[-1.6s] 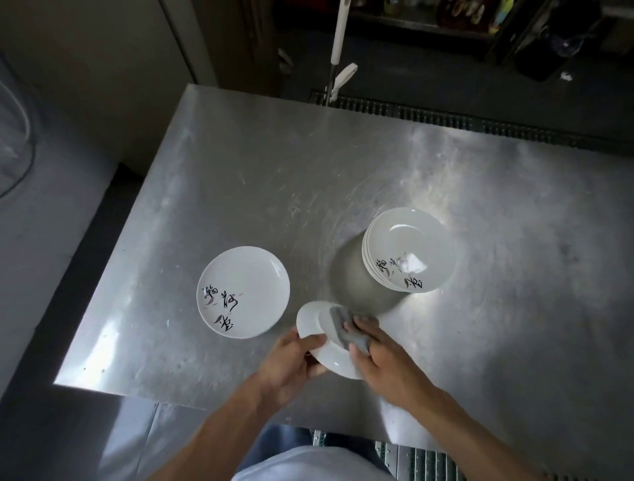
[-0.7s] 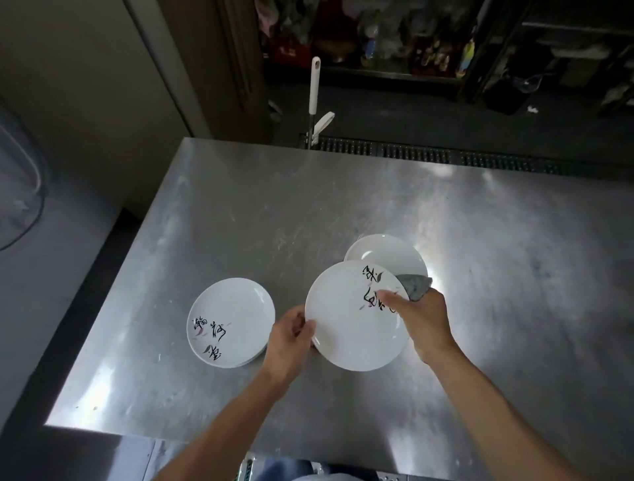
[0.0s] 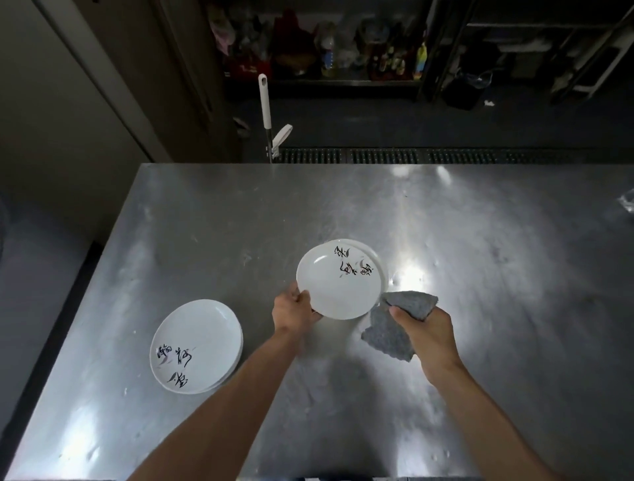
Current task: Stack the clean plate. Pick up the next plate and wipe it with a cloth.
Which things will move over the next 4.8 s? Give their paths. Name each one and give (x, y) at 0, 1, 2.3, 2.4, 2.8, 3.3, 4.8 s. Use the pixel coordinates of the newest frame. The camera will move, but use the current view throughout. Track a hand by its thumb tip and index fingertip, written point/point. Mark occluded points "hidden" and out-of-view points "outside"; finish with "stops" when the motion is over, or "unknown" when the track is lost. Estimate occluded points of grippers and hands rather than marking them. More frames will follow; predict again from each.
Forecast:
gray cloth: (396, 322) (237, 327) (352, 352) (353, 364) (321, 384) (313, 364) (306, 363)
white plate with calligraphy: (195, 346) (195, 346) (321, 375) (327, 378) (324, 374) (314, 373) (298, 387)
left hand: (303, 297)/(311, 285) (133, 409)/(141, 392) (294, 386)/(294, 353) (304, 392)/(301, 359) (297, 391)/(301, 358) (292, 389)/(298, 356) (281, 407)/(280, 365)
right hand: (391, 307)/(394, 307) (231, 313)/(230, 319) (349, 357)/(337, 342) (347, 375)/(336, 350) (313, 411)/(304, 389) (302, 389)/(295, 361) (303, 388)/(287, 360)

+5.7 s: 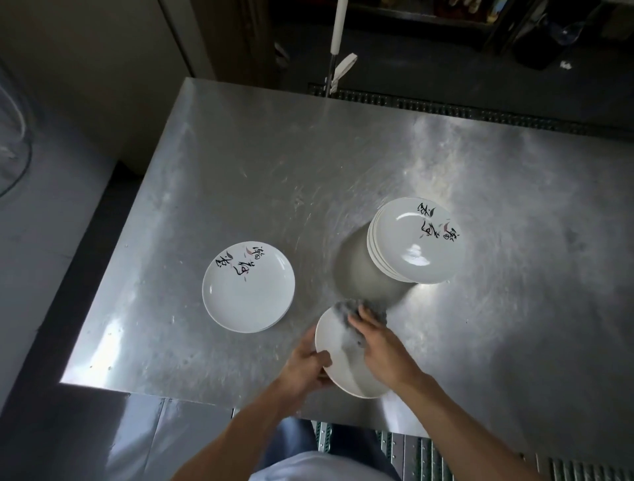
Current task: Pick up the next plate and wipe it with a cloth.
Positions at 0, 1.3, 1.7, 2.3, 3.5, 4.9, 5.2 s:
gray cloth: (359, 317) (329, 330) (365, 347) (389, 299) (364, 333) (334, 310) (327, 319)
white plate with calligraphy: (354, 350) (353, 350) (356, 335) (364, 334) (353, 343) (349, 341) (346, 355)
left hand: (333, 365)/(335, 328) (333, 365)/(335, 332) (332, 347)/(326, 303) (341, 339)/(328, 336) (333, 333)/(332, 326) (335, 349)/(330, 330) (329, 359)/(331, 337)
right hand: (364, 341)/(346, 312) (334, 359)/(321, 331) (376, 359)/(360, 358) (389, 309)/(396, 311) (360, 353)/(353, 329) (333, 321)/(326, 301) (327, 338)/(317, 315)

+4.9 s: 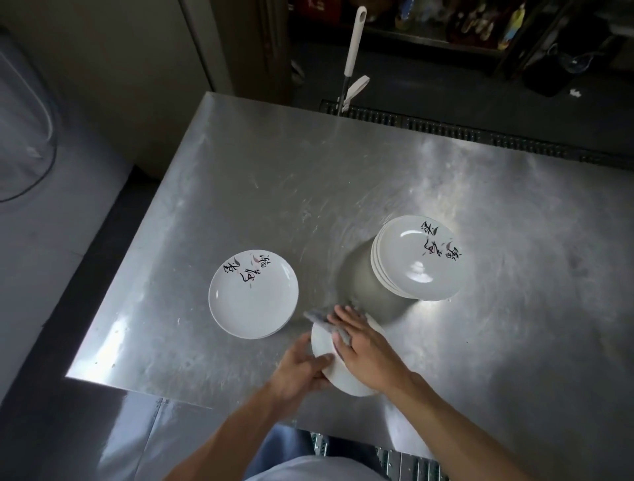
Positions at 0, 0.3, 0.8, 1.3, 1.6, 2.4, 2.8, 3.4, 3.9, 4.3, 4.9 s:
gray cloth: (335, 321) (328, 329) (325, 327) (324, 326) (358, 319) (333, 332) (322, 337) (327, 334) (332, 332) (367, 331) (345, 325)
white plate with calligraphy: (349, 353) (345, 367) (335, 359) (342, 375) (335, 348) (345, 381) (342, 372) (340, 372) (340, 370) (340, 361) (357, 359)
left hand: (334, 360)/(330, 341) (328, 369)/(331, 348) (323, 358)/(320, 337) (334, 369)/(335, 345) (327, 351)/(322, 340) (330, 371)/(332, 353) (329, 366)/(328, 347) (329, 365)/(328, 342) (327, 371)/(326, 347) (326, 368)/(322, 341) (349, 349)/(354, 330)
right hand: (334, 332)/(328, 312) (327, 348)/(318, 325) (325, 342)/(315, 323) (325, 350)/(316, 325) (352, 323)/(351, 307) (339, 340)/(329, 320) (321, 356)/(309, 334) (335, 342)/(324, 319) (333, 348)/(326, 323) (361, 344)/(358, 321) (345, 333)/(340, 309)

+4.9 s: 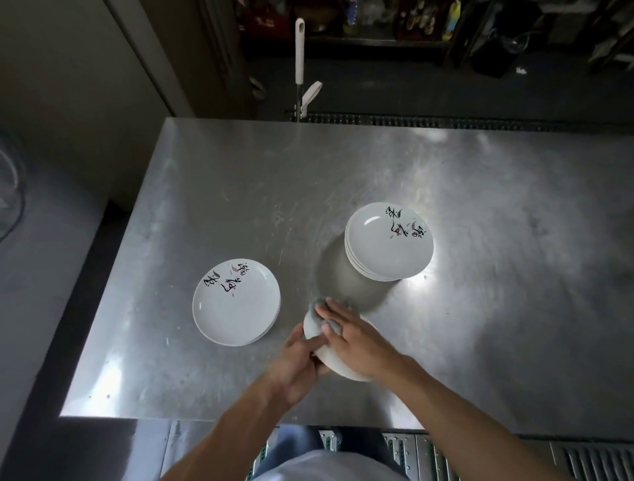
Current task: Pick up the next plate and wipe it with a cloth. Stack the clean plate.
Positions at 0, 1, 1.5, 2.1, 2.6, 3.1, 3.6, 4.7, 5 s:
gray cloth: (327, 315) (426, 281) (451, 281) (452, 283) (379, 289) (293, 302) (287, 309) (378, 321) (342, 328)
white plate with calligraphy: (342, 344) (368, 306) (393, 248) (388, 237) stops
white plate with calligraphy: (236, 301) (236, 301) (236, 301) (236, 301) (236, 301) (236, 301) (237, 302) (360, 339) (357, 334)
left hand: (332, 335)/(335, 318) (323, 307)/(330, 294) (356, 263)/(366, 245) (353, 251)/(358, 241) (307, 276)/(313, 269) (194, 349)/(198, 326) (204, 337)/(203, 329) (334, 361)/(336, 323) (329, 353)/(323, 319)
right hand: (327, 322)/(321, 301) (395, 280)/(394, 270) (446, 262)/(447, 260) (455, 258)/(456, 259) (382, 267)/(383, 257) (289, 285)/(287, 290) (280, 288)/(269, 282) (375, 329)/(364, 304) (336, 357)/(326, 335)

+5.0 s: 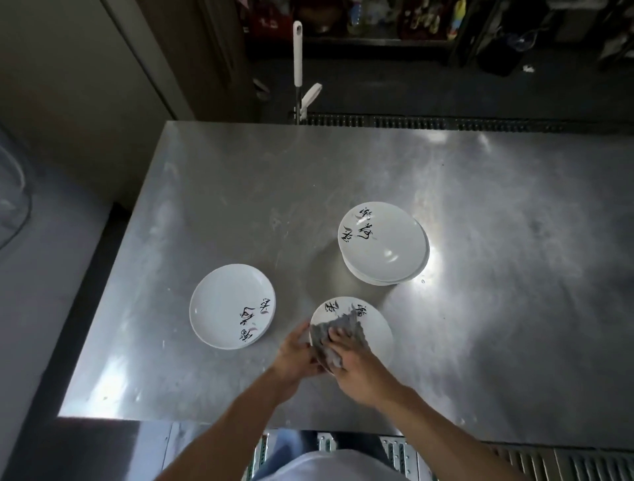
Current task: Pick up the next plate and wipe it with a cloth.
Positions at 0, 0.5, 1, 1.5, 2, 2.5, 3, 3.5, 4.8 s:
gray cloth: (337, 333) (338, 317) (322, 339) (327, 334) (327, 328) (326, 333) (319, 329) (332, 328) (311, 340)
white plate with calligraphy: (352, 339) (342, 338) (345, 354) (338, 358) (333, 350) (332, 359) (325, 348) (329, 358) (327, 366)
left hand: (323, 359)/(317, 323) (310, 356)/(317, 320) (319, 352)/(322, 333) (310, 359)/(315, 335) (313, 357)/(309, 350) (316, 375)/(319, 341) (306, 356)/(298, 351) (311, 377)/(311, 334) (301, 387)/(313, 349)
right hand: (330, 362)/(320, 340) (334, 341)/(322, 315) (327, 357)/(313, 335) (328, 360)/(311, 332) (331, 355)/(315, 325) (320, 362)/(311, 334) (328, 357)/(303, 329) (327, 352)/(310, 324) (324, 364)/(301, 336)

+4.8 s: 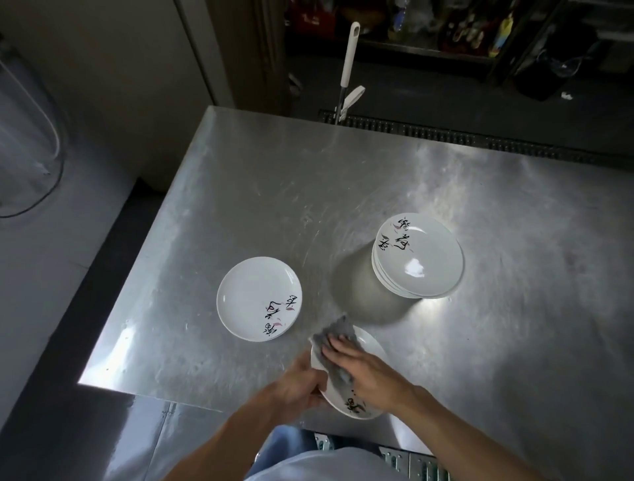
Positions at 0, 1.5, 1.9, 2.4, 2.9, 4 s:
gray cloth: (335, 343) (337, 352) (350, 352) (382, 322) (388, 320) (344, 345)
white plate with calligraphy: (351, 372) (345, 352) (340, 354) (357, 347) (352, 359) (348, 359)
left hand: (324, 389)/(338, 353) (328, 372)/(335, 340) (323, 366)/(331, 341) (335, 347)/(337, 350) (335, 357)/(334, 349) (324, 349)/(336, 353)
right hand: (345, 369)/(325, 338) (343, 380)/(321, 359) (349, 366)/(333, 351) (367, 337)/(383, 337) (390, 330)/(378, 315) (328, 361)/(323, 332)

